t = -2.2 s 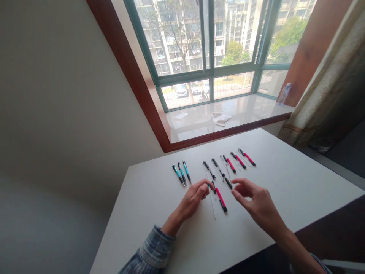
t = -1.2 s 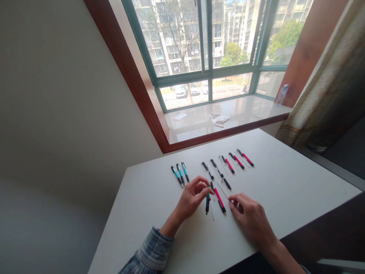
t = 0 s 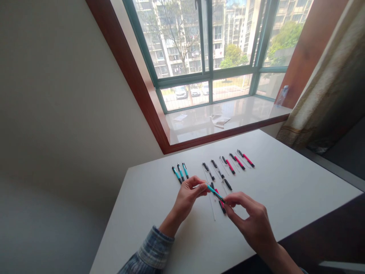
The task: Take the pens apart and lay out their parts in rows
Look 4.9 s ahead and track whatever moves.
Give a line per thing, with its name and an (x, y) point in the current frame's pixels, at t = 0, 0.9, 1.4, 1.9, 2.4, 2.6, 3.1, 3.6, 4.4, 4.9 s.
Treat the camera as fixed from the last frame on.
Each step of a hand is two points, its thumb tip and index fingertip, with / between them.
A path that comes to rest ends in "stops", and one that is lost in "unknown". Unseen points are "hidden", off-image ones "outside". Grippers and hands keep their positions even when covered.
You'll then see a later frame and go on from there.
teal pen barrel: (217, 195) (230, 178) (242, 188) (236, 190) (237, 193) stops
teal pen: (177, 175) (177, 175) (177, 175) (177, 175) (177, 175) (177, 175) (177, 175) (174, 173) (178, 180) (186, 170)
black pen grip section: (180, 181) (180, 181) (180, 181) (180, 181) (180, 181) (180, 181) (180, 181) (181, 181) (182, 181) (190, 168)
left hand: (209, 185)/(204, 188) (215, 190)/(214, 187) (215, 188)/(214, 188) (215, 189)/(213, 188) (218, 192)/(215, 193) (220, 195)/(218, 196) (216, 192)/(215, 188) (175, 179)/(183, 176) (177, 180)/(180, 181) (185, 174)/(188, 171)
right hand: (228, 205)/(226, 204) (241, 184)/(239, 181) (248, 198)/(248, 193) (243, 197)/(239, 194) (240, 200)/(237, 197) (232, 200)/(229, 197) (228, 197)/(228, 201) (232, 197)/(234, 201) (213, 155)/(212, 156) (202, 172)/(207, 174)

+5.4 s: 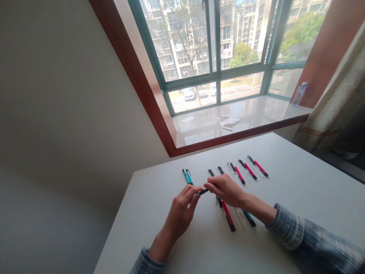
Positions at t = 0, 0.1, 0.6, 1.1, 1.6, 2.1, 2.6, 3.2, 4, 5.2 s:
teal pen: (198, 193) (198, 193) (199, 194) (198, 194) (197, 194) (195, 196) (195, 201) (190, 200) (195, 198) (195, 197)
left hand: (199, 196)/(205, 193) (199, 196)/(205, 192) (199, 195)/(204, 192) (199, 194)/(202, 190) (198, 193)/(202, 190) (200, 194)/(200, 194) (203, 198)/(202, 198) (199, 196)/(201, 192) (201, 196)/(201, 206) (199, 194)/(198, 205)
right hand: (205, 185)/(216, 194) (205, 184)/(216, 193) (205, 185)/(214, 191) (207, 189)/(206, 185) (209, 186)/(207, 187) (236, 169)/(236, 170) (247, 190)/(247, 191) (199, 192)/(216, 192) (201, 186)/(216, 192) (203, 194)/(199, 176)

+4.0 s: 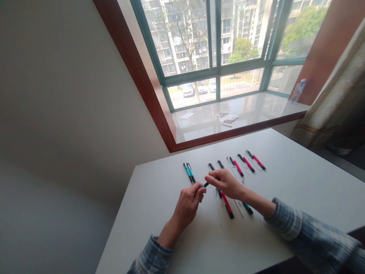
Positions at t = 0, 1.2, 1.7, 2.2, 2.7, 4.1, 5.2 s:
teal pen: (200, 190) (199, 189) (200, 189) (201, 189) (201, 191) (197, 193) (192, 199)
black pen grip section: (206, 184) (205, 182) (207, 182) (206, 181) (206, 183) (214, 166) (249, 184)
thin pen refill: hidden hidden hidden hidden hidden (205, 182) (197, 180)
left hand: (205, 188)/(205, 198) (203, 186)/(201, 196) (205, 188)/(204, 198) (205, 187)/(204, 196) (205, 187)/(205, 196) (202, 188)/(202, 195) (195, 188)/(198, 194)
right hand: (205, 178)/(219, 184) (207, 186)/(203, 169) (206, 185)/(202, 172) (208, 182)/(204, 170) (209, 182)/(205, 170) (217, 164)/(216, 154) (249, 186)/(244, 180)

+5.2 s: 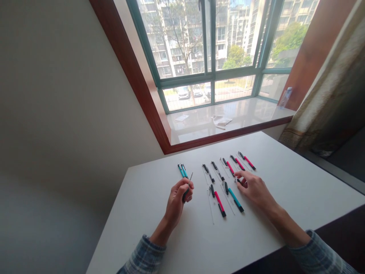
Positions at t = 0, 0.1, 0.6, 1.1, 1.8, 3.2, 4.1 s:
teal pen: (185, 195) (185, 195) (186, 195) (193, 196) (194, 200) stops
thin pen refill: (190, 177) (191, 177) (191, 179) (204, 190) (208, 194) (206, 192) (208, 190)
left hand: (189, 185)/(191, 191) (189, 185)/(192, 191) (189, 183)/(191, 191) (200, 192)/(203, 201) (204, 195)/(206, 205) (203, 194)/(205, 204) (204, 193)/(206, 202)
right hand: (239, 182)/(234, 177) (238, 183)/(233, 177) (237, 181)/(234, 177) (207, 197)/(207, 190) (240, 176)/(236, 171) (231, 183)/(227, 183) (239, 187)/(235, 185)

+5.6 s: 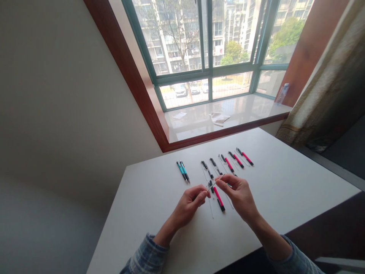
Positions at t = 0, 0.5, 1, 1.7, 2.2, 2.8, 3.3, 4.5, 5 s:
teal pen: (197, 196) (197, 195) (200, 190) (198, 204) (201, 206) (207, 205) (211, 196) (254, 183) (247, 186)
thin pen refill: (210, 187) (216, 186) (237, 182) (236, 186) (237, 187) (240, 190) stops
left hand: (207, 192)/(209, 200) (207, 192)/(207, 202) (203, 187)/(209, 190) (203, 188)/(203, 187) (205, 190)/(202, 190) (204, 189)/(200, 191) (203, 187)/(199, 191) (210, 194)/(208, 193) (210, 195)/(209, 193)
right hand: (217, 181)/(217, 186) (210, 191)/(208, 192) (241, 190)/(240, 185) (241, 193)/(239, 192) (241, 193)/(239, 194) (239, 193)/(239, 193) (217, 206)/(216, 200) (259, 189)/(261, 187) (255, 193)/(254, 191)

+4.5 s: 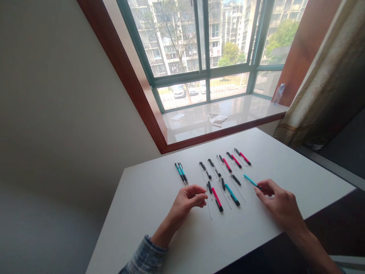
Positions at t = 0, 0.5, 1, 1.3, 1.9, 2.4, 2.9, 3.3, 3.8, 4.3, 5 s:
teal pen: (253, 183) (246, 187) stops
teal pen: (180, 174) (180, 174) (180, 174) (180, 174) (180, 174) (180, 174) (180, 174) (180, 174) (180, 174) (194, 183) (173, 180)
left hand: (208, 195)/(206, 194) (208, 196)/(207, 195) (208, 196)/(206, 195) (208, 197)/(205, 197) (214, 214)/(211, 211) (199, 187)/(196, 190) (195, 184)/(193, 187) (188, 184)/(189, 184) (179, 189)/(189, 182) (192, 185)/(193, 185) (178, 177)/(181, 175)
right hand: (256, 189)/(259, 187) (253, 193)/(252, 191) (249, 196)/(247, 194) (245, 193)/(244, 193) (215, 211)/(213, 213) (237, 184)/(240, 188) (237, 183)/(240, 188) (236, 185)/(240, 189) (225, 223)/(226, 230) (217, 269)/(219, 273) (211, 163)/(215, 168)

